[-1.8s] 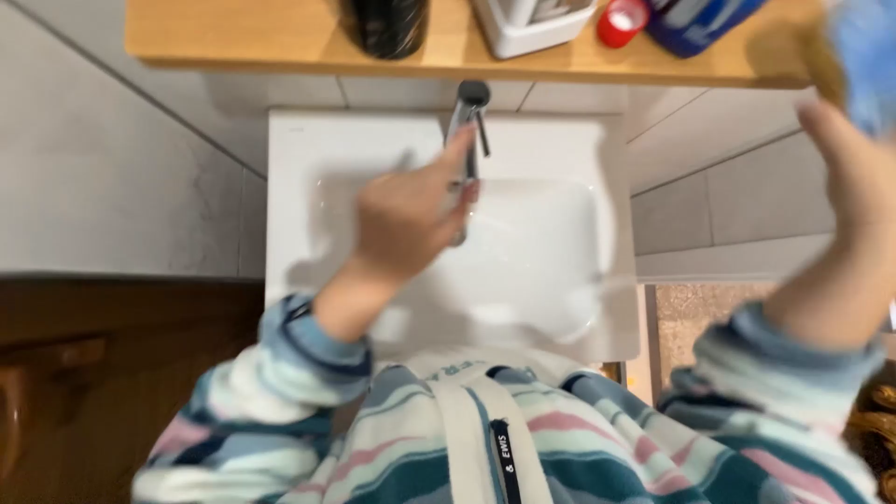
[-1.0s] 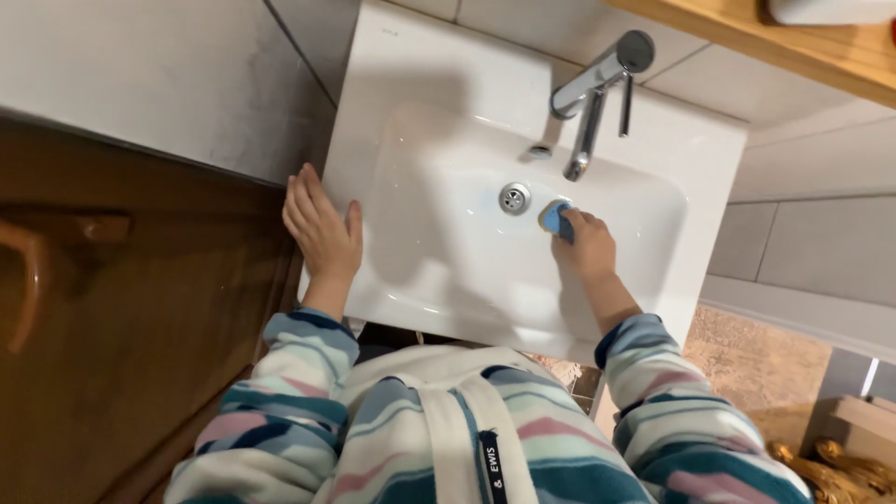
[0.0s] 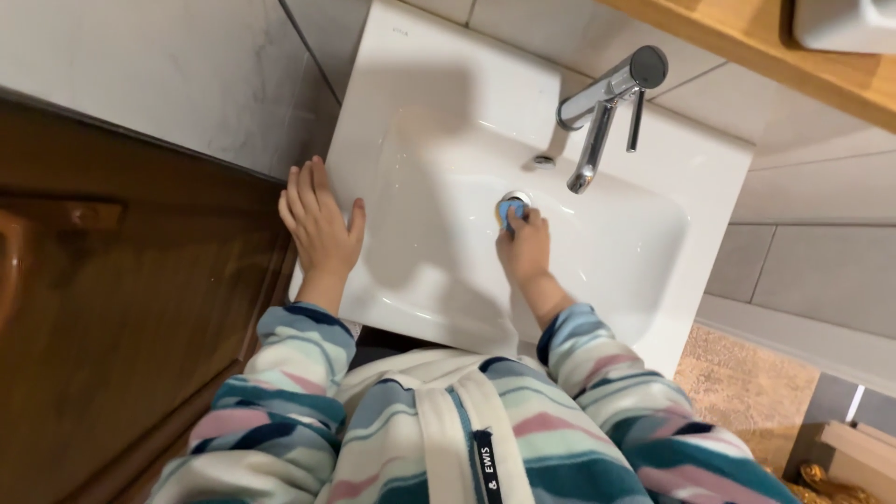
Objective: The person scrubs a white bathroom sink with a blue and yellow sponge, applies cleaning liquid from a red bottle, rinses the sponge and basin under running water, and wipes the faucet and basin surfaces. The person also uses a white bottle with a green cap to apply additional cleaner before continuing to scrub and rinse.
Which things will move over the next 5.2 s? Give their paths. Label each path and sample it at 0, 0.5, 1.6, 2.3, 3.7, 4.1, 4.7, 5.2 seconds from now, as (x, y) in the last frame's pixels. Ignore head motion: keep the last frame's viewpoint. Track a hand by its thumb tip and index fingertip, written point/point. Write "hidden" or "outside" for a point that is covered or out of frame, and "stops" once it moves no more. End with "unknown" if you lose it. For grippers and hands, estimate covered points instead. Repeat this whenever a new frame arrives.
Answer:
blue and yellow sponge: (512, 213) (537, 241) (540, 203) (460, 220) (460, 217) (446, 220) (510, 191) (549, 201)
left hand: (362, 200)/(318, 160) (360, 199)/(318, 159) (379, 208)/(354, 161) (380, 210)/(355, 162) (401, 238)/(403, 189) stops
right hand: (505, 233)/(509, 210) (534, 240)/(546, 215) (530, 218)/(534, 198) (457, 241)/(453, 219) (456, 235)/(448, 218) (443, 241)/(438, 214) (505, 210)/(501, 192) (539, 221)/(541, 202)

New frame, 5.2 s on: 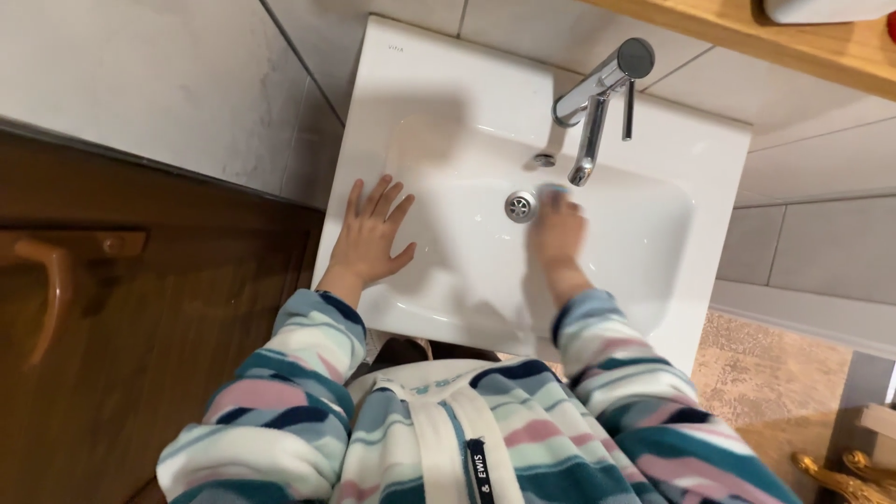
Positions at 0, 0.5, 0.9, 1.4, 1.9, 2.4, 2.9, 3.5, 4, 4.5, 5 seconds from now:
blue and yellow sponge: (552, 196) (526, 199) (433, 207) (493, 65) (582, 185) (574, 168) (593, 120) (624, 218) (617, 200) (600, 192) (637, 198)
right hand: (544, 216)/(545, 198) (528, 197)/(546, 191) (437, 227)/(427, 205) (491, 80)/(488, 61) (566, 211)/(577, 177) (558, 188)/(552, 170) (595, 133)/(585, 131) (655, 208)/(643, 190) (610, 219)/(625, 170) (594, 191)/(596, 173) (656, 189)/(650, 185)

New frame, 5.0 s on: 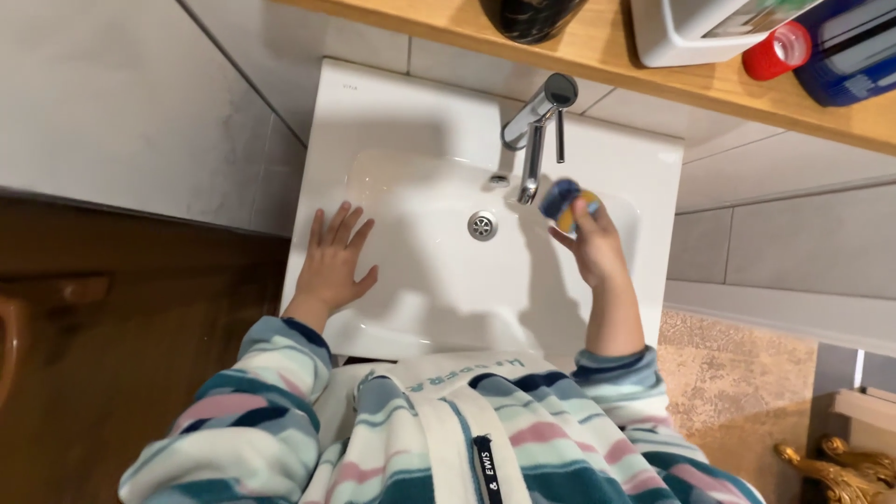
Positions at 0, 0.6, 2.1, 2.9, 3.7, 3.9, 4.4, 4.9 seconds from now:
blue and yellow sponge: (568, 204) (522, 185) (542, 86) (546, 143) (563, 99) (561, 167) (564, 134) (547, 121)
right hand: (580, 195)/(581, 191) (488, 178)/(517, 181) (542, 122)/(536, 103) (553, 162)/(562, 140) (564, 128)/(551, 109) (562, 189)/(543, 174) (561, 159)/(582, 101) (530, 121)/(555, 104)

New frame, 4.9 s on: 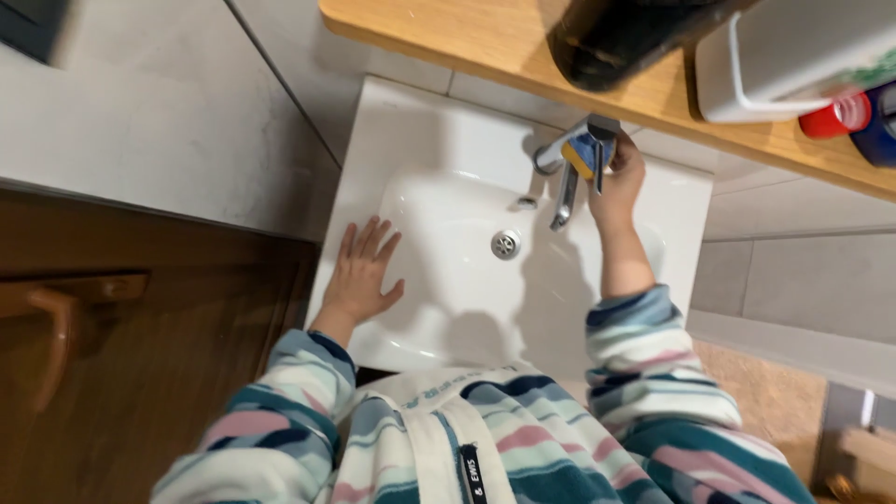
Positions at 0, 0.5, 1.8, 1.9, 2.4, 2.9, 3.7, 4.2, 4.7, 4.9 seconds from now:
blue and yellow sponge: (584, 154) (573, 204) (545, 221) (550, 222) (561, 218) (558, 221) (553, 265) (508, 196) (451, 249) (511, 277)
right hand: (567, 153)/(592, 138) (567, 222)/(577, 203) (530, 198)/(546, 209) (530, 197)/(540, 214) (545, 200)/(550, 217) (542, 207)/(547, 221) (530, 285)/(569, 252) (514, 181)/(504, 188) (460, 272)/(454, 234) (512, 303)/(504, 274)

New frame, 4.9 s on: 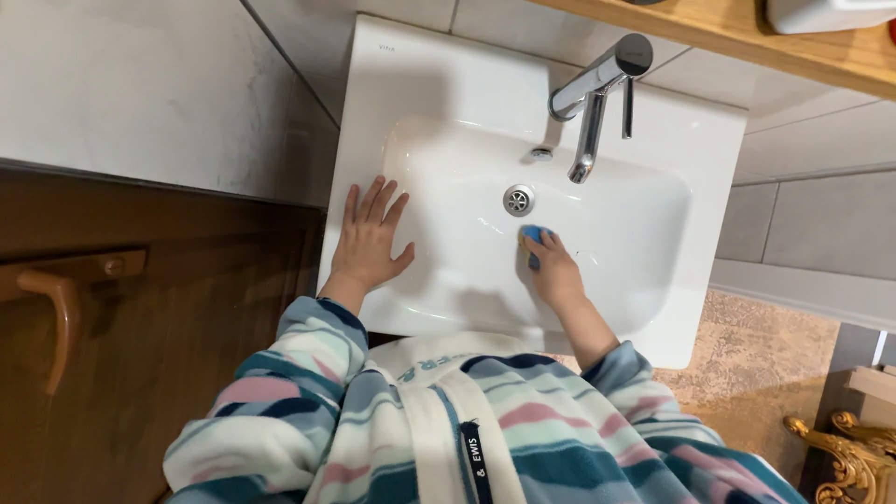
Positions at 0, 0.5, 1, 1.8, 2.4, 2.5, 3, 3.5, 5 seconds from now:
blue and yellow sponge: (532, 242) (508, 196) (517, 184) (511, 230) (456, 225) (453, 202) (472, 195) (487, 256) (611, 293)
right hand: (534, 269)/(525, 239) (496, 225)/(501, 188) (510, 211)/(510, 182) (501, 256)/(501, 247) (456, 253)/(445, 224) (450, 230)/(442, 194) (472, 225)/(462, 194) (490, 286)/(479, 252) (609, 307)/(605, 298)

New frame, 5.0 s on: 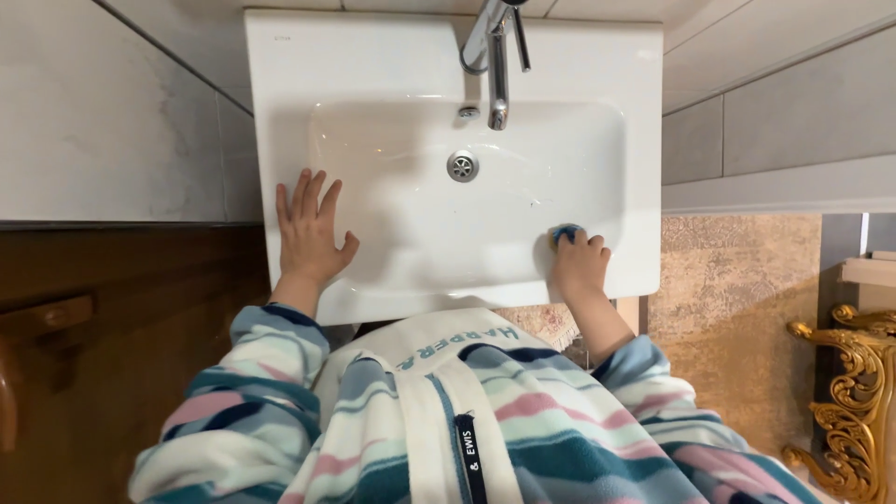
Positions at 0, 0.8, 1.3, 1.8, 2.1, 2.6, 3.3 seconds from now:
blue and yellow sponge: (566, 235) (538, 171) (517, 158) (527, 166) (595, 175) (573, 215) (580, 207)
red and blue cleaner bottle: hidden hidden hidden (887, 124) (769, 214) (686, 293) (660, 290)
left hand: (345, 236)/(337, 184) (528, 205)/(521, 159) (495, 169)/(493, 130) (501, 165)/(509, 141) (574, 173)/(579, 151) (580, 211)/(562, 203) (582, 206)/(569, 196)
right hand: (566, 249)/(562, 241) (572, 164)/(573, 141) unknown

